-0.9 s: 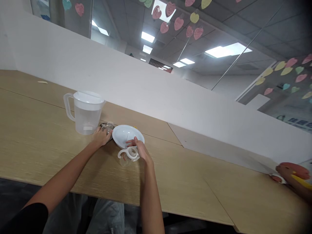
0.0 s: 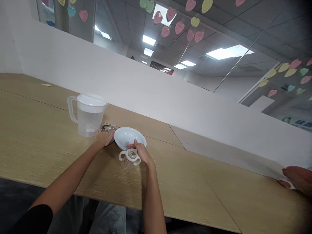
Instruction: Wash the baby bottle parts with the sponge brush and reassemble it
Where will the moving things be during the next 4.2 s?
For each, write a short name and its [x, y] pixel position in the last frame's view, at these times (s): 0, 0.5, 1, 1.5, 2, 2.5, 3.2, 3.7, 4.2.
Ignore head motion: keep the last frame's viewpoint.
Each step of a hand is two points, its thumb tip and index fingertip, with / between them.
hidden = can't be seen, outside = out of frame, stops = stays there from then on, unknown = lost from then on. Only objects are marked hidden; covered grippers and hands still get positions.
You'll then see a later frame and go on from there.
clear baby bottle nipple: hidden hidden [112, 128] [119, 126] [125, 136] stops
thin wire cleaning brush: hidden [127, 140] [137, 134] [150, 126] [150, 121] [142, 134] [137, 131] [138, 137] [136, 137]
left hand: [113, 135]/[112, 133] [114, 131]/[110, 134] [109, 128]/[112, 128] [119, 128]/[120, 128] [125, 137]/[126, 138] [124, 138]/[123, 141] stops
right hand: [135, 138]/[126, 148] [140, 135]/[129, 146] [146, 133]/[141, 140] [151, 135]/[152, 137] [152, 135]/[154, 134] [154, 132]/[151, 133] [156, 134]/[156, 135] [161, 134]/[160, 136] [157, 133]/[155, 134]

